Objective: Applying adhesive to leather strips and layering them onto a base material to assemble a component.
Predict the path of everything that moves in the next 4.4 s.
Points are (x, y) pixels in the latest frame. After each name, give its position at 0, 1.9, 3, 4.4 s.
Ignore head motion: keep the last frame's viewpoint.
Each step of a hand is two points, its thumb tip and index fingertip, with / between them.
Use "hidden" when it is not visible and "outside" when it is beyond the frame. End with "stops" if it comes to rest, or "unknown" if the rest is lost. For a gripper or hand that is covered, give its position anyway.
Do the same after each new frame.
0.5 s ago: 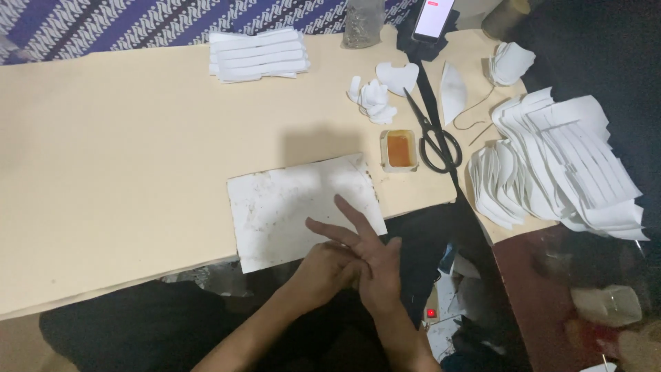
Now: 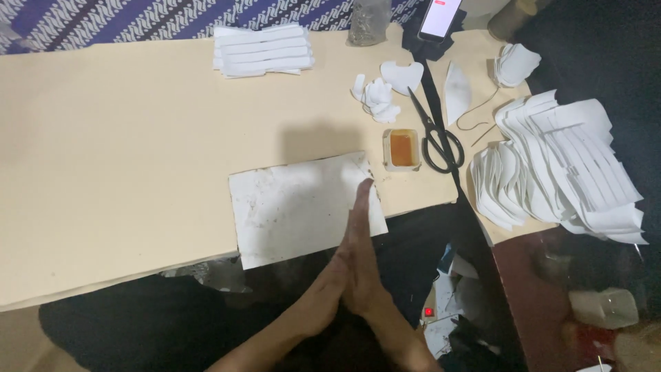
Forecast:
left hand: (345, 251)/(351, 204) (363, 264)/(363, 223) (315, 198)/(330, 199) (327, 211)/(331, 194)
right hand: (349, 250)/(368, 194) (390, 220)/(372, 159) (360, 202)/(354, 191) (334, 196)/(328, 187)

